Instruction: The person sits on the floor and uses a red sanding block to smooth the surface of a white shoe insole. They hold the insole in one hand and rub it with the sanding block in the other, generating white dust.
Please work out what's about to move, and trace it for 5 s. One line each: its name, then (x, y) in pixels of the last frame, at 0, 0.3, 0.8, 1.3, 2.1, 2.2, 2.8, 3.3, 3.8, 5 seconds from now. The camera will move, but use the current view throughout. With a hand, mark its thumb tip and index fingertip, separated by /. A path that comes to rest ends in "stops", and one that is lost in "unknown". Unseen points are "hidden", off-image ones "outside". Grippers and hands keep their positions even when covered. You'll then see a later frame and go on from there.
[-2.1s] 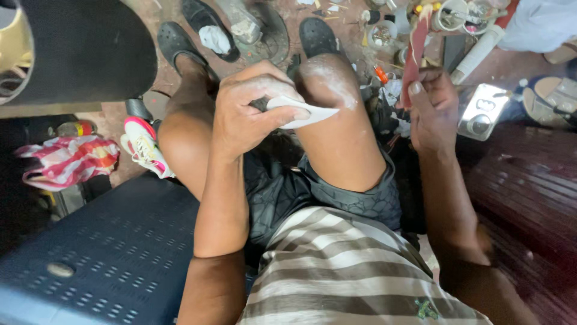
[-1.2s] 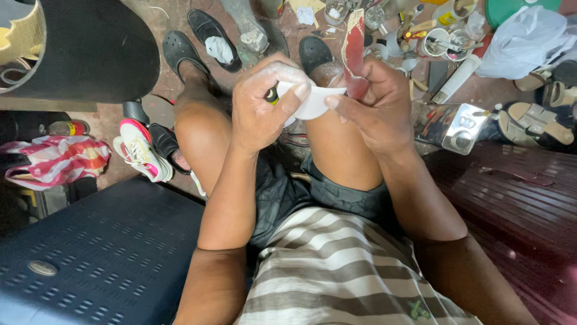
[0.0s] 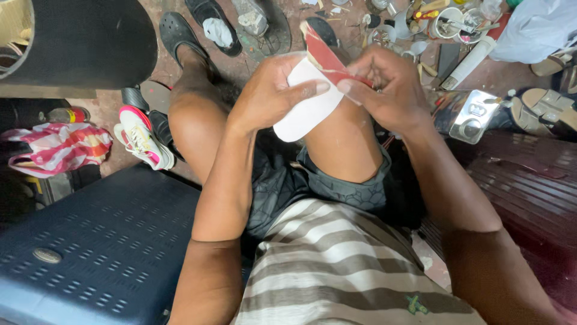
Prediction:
white shoe insole piece: (307, 102) (310, 107) (303, 104) (301, 108) (297, 109) (298, 112) (304, 109) (305, 107) (301, 107) (312, 108)
red sanding block: (328, 61) (295, 42) (315, 16) (319, 68) (322, 59) (320, 62) (302, 49) (330, 64) (338, 63) (290, 45)
left hand: (325, 88)/(324, 79) (324, 91)/(326, 77) (321, 91)/(322, 74) (318, 94)/(316, 42) (318, 103)/(311, 43) (319, 106)/(312, 43) (325, 100)/(318, 38) (324, 104)/(318, 40) (321, 105)/(312, 35) (320, 92)/(323, 77)
right hand: (338, 83)/(345, 75) (318, 72)/(328, 66) (319, 21)/(322, 18) (328, 73)/(341, 80) (338, 84)/(345, 81) (334, 84)/(343, 82) (325, 70)/(336, 71) (345, 83)/(354, 81) (351, 85)/(361, 84) (323, 68)/(329, 64)

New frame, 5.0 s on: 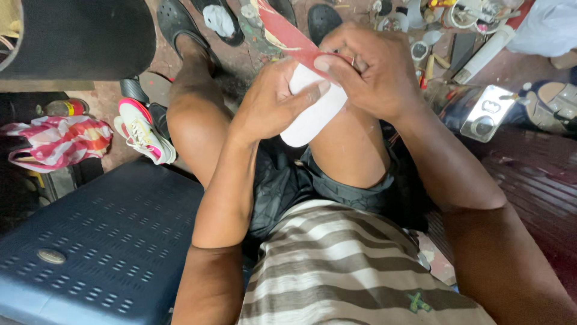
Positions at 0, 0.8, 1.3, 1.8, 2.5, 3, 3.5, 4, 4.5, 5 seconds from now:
white shoe insole piece: (314, 107) (317, 108) (318, 107) (312, 107) (312, 111) (310, 105) (303, 104) (302, 103) (323, 95) (302, 84)
red sanding block: (291, 38) (282, 31) (272, 8) (320, 59) (273, 38) (307, 47) (301, 51) (377, 75) hidden hidden
left hand: (322, 89)/(327, 72) (330, 93)/(325, 84) (327, 94)/(324, 82) (325, 93)/(322, 83) (324, 90)/(319, 85) (324, 90)/(316, 89) (313, 88)/(309, 83) (305, 104)/(306, 89) (321, 103)/(324, 93) (312, 83)/(306, 71)
right hand: (326, 63)/(333, 59) (321, 60)/(329, 54) (304, 29)/(317, 27) (334, 78)/(343, 66) (304, 56)/(315, 44) (330, 77)/(339, 63) (328, 75)/(334, 63) (385, 92)/(384, 94) (370, 91)/(380, 61) (344, 83)/(335, 86)

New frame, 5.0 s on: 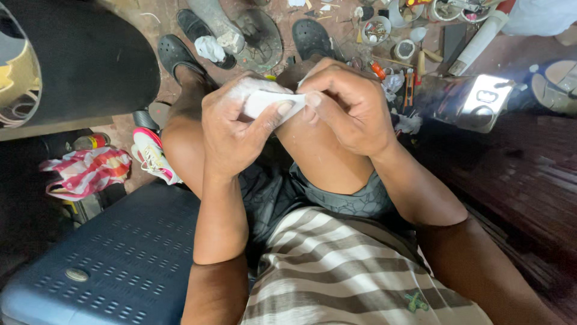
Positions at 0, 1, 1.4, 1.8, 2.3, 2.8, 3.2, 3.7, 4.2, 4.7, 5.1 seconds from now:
white shoe insole piece: (275, 105) (264, 122) (263, 115) (238, 119) (214, 92) (238, 87) (206, 116) (217, 91) (253, 121) (270, 147) (271, 151)
red sanding block: hidden (358, 80) (358, 80) (358, 80) (358, 80) (358, 80) (358, 80) (358, 80) (372, 79) (340, 91) (281, 102)
left hand: (284, 104)/(278, 93) (265, 103)/(265, 98) (272, 103)/(258, 100) (234, 101)/(224, 104) (211, 75)/(196, 78) (239, 74)/(227, 77) (208, 96)/(195, 101) (213, 78)/(202, 82) (259, 103)/(250, 103) (286, 140)/(280, 110) (287, 143)/(273, 86)
right hand: (316, 101)/(308, 103) (298, 111)/(301, 106) (341, 84)/(337, 73) (352, 108)/(351, 110) (332, 106)/(337, 105) (333, 102)/(341, 102) (348, 90)/(358, 90) (352, 87)/(357, 90) (378, 80)/(364, 82) (345, 109)/(351, 102) (296, 123)/(300, 109)

